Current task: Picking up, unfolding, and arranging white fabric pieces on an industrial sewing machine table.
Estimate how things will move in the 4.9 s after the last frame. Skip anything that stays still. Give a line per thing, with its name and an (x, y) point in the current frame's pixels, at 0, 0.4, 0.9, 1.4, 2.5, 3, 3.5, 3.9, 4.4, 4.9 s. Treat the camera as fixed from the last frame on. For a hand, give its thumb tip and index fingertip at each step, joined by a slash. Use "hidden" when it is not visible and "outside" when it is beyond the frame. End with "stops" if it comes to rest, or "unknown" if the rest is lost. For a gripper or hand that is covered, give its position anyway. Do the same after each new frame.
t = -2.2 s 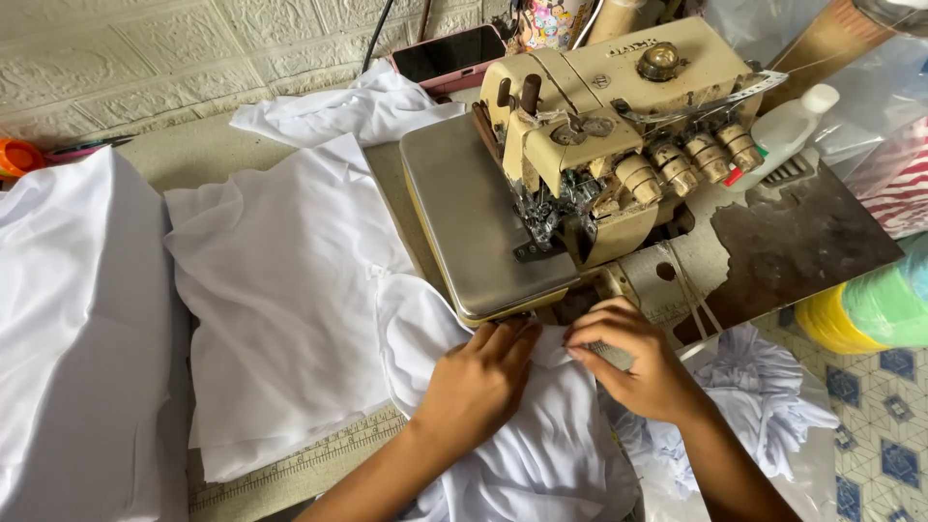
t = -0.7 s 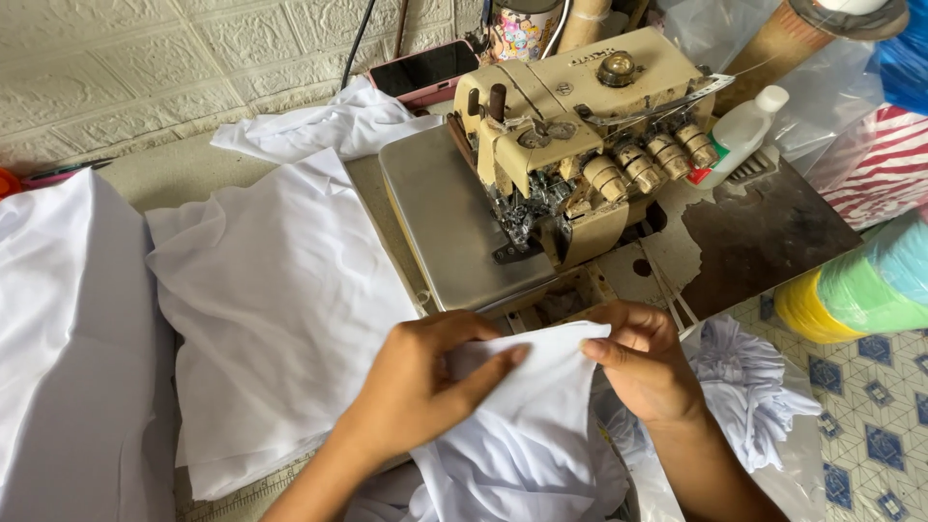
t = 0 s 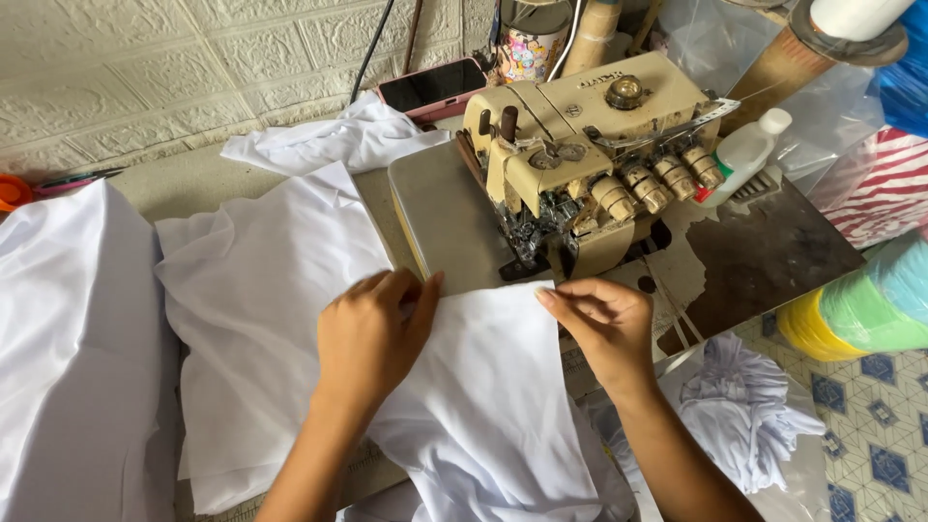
white fabric piece: (486, 389) (468, 388) (481, 392) (504, 389) (545, 416) (519, 365) (454, 278) (568, 381) (603, 371) (563, 329)
left hand: (436, 284)/(417, 303) (540, 347)/(519, 290) (529, 318)/(512, 263) (489, 351)/(423, 296) (512, 476)/(535, 450) (510, 451)/(524, 410) (476, 314)/(475, 306) (482, 460)/(516, 439) (563, 414)/(532, 431) (538, 309)/(565, 301)
right hand: (541, 296)/(547, 294) (545, 288)/(551, 273) (557, 357)/(557, 342) (587, 415)/(580, 407) (618, 441)/(629, 455) (596, 346)/(595, 355) (568, 276)/(557, 277) (592, 270)/(590, 297) (669, 256)/(658, 272) (603, 346)/(596, 334)

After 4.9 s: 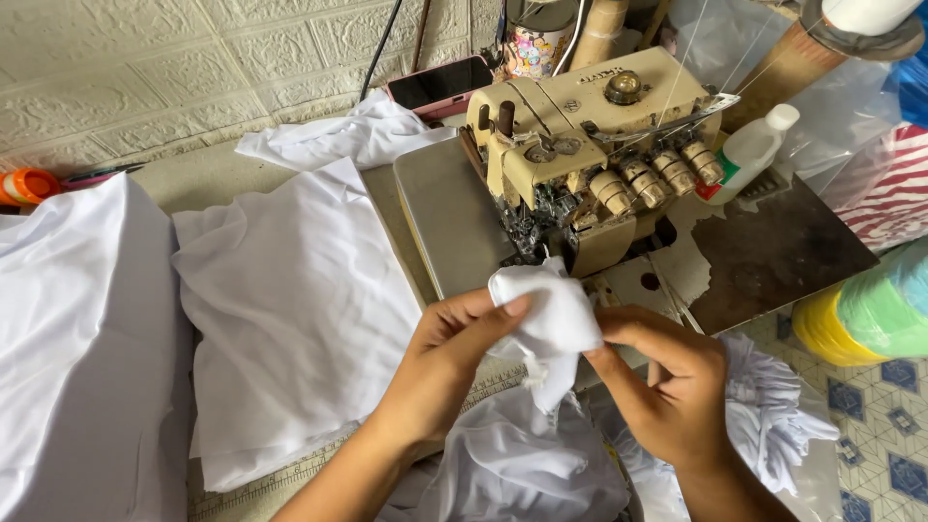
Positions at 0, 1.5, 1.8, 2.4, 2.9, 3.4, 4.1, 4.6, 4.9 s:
white fabric piece: (548, 326) (497, 326) (485, 303) (471, 281) (483, 353) (493, 365) (491, 360) (500, 345) (493, 345)
left hand: (521, 305)/(550, 298) (491, 254)/(481, 236) (539, 308)/(495, 230) (473, 281)/(467, 247) (447, 332)/(431, 293) (413, 327)/(403, 355) (425, 359)/(447, 346) (439, 386)/(474, 374) (444, 427)/(455, 378)
right hand: (587, 344)/(582, 333) (566, 339)/(553, 354) (562, 341)/(546, 349) (577, 308)/(562, 304) (556, 326)/(481, 351) (574, 428)/(529, 369) (613, 450)/(588, 405) (604, 445)/(595, 424) (634, 446)/(595, 433)

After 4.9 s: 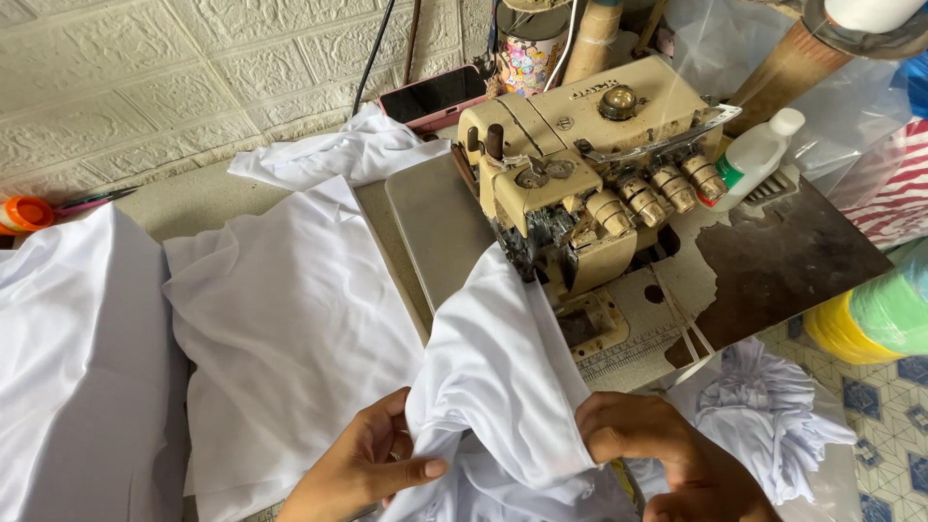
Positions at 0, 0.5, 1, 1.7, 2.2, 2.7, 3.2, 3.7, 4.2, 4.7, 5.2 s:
white fabric piece: (496, 380) (485, 352) (459, 423) outside outside stops
left hand: (447, 464)/(458, 407) (465, 442)/(441, 448) outside (405, 445)/(401, 414) (413, 413)/(419, 405) (412, 408)/(415, 403) (412, 409)/(417, 405) (415, 407)/(417, 403) (405, 393)/(410, 405) (420, 401)/(423, 402) (414, 392)/(418, 404)
right hand: (649, 505)/(606, 474) (566, 411)/(542, 401) (500, 428)/(482, 410) outside (489, 516)/(492, 499) (450, 406)/(444, 400) (446, 393)/(442, 395) (439, 389)/(435, 394) (440, 389)/(437, 392) (444, 387)/(434, 397) (441, 391)/(430, 398)

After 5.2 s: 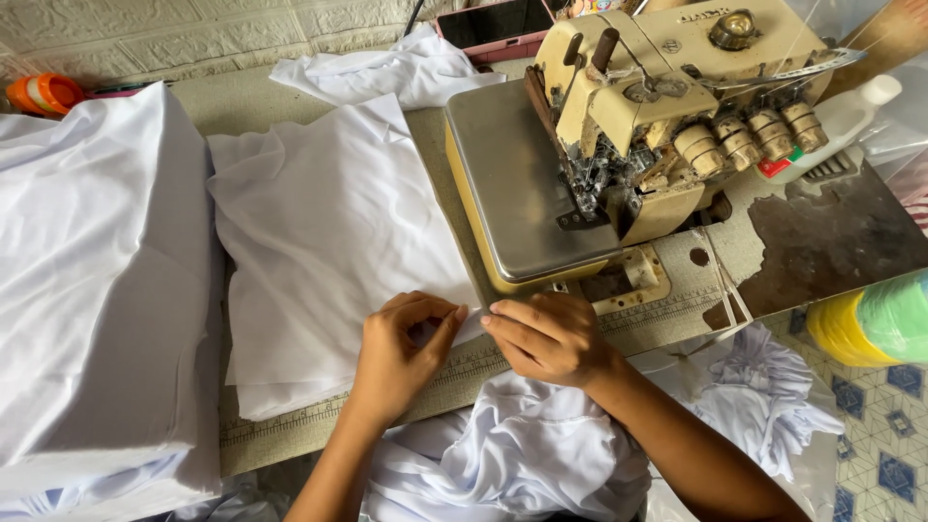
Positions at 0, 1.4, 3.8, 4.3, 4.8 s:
white fabric piece: (334, 252) (336, 250) (552, 301) (507, 342) (513, 333)
left hand: (462, 310)/(463, 324) (418, 277)/(423, 276) (110, 249)/(135, 251) (540, 275)/(556, 233) (600, 272)/(586, 215)
right hand: (492, 312)/(481, 316) (492, 322)/(482, 327) (867, 163)/(912, 130) (604, 236)/(606, 231) (635, 260)/(625, 248)

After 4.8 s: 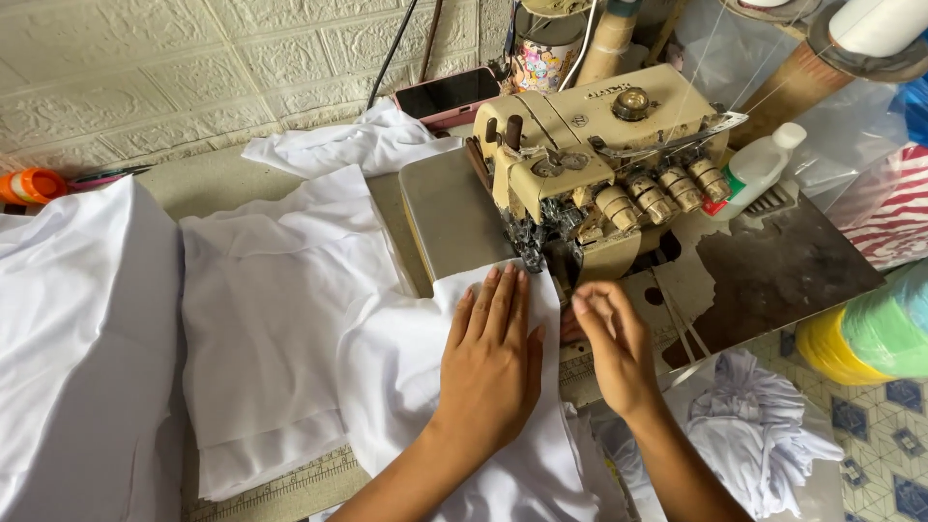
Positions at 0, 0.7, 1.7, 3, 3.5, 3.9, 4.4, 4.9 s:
white fabric piece: (464, 394) (499, 409) (547, 429) (460, 338) (568, 358) (565, 443) (511, 474) (474, 413)
left hand: (542, 328)/(524, 275) (481, 370)/(430, 334) (510, 513)/(534, 467) (465, 429)/(476, 384) (536, 378)/(542, 307) (419, 335)/(434, 319) (383, 479)/(398, 496) (322, 328)/(330, 311)
right hand: (578, 312)/(570, 300) (573, 418)/(572, 400) (619, 467)/(624, 474) (553, 329)/(522, 304) (602, 288)/(607, 318) unknown

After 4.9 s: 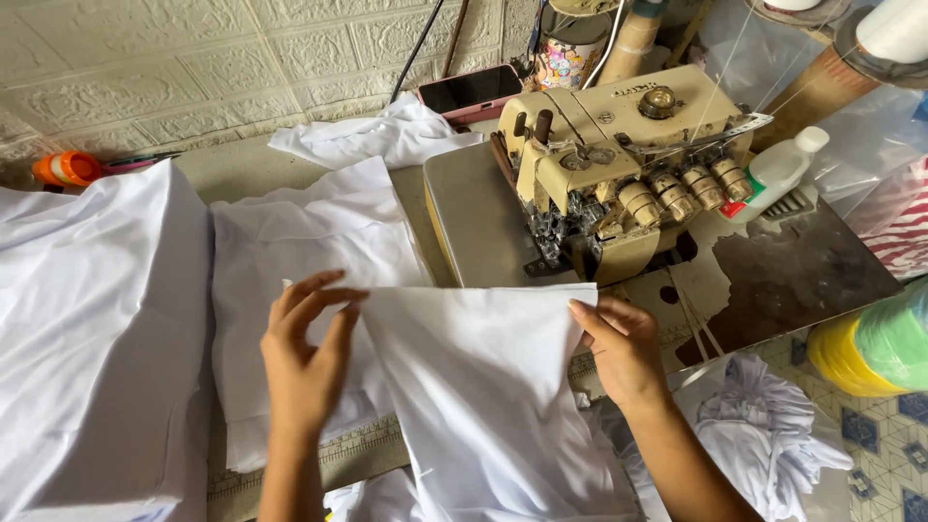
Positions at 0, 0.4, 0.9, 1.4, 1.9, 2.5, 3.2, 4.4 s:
white fabric piece: (493, 394) (496, 397) (497, 383) (518, 386) (537, 402) (556, 390) (470, 256) (577, 337)
left hand: (351, 306)/(359, 290) (568, 354)/(558, 295) (557, 321)/(535, 262) (529, 321)/(474, 254) (508, 402)/(530, 415) (520, 456)/(556, 450) (482, 298)/(480, 304) (515, 292)/(531, 303)
right hand: (578, 314)/(579, 311) (573, 304)/(572, 296) (571, 312)/(590, 276) (594, 410)/(595, 401) (600, 424)/(598, 423) (616, 411)/(615, 414) (577, 278)/(575, 272) (600, 394)/(605, 325)

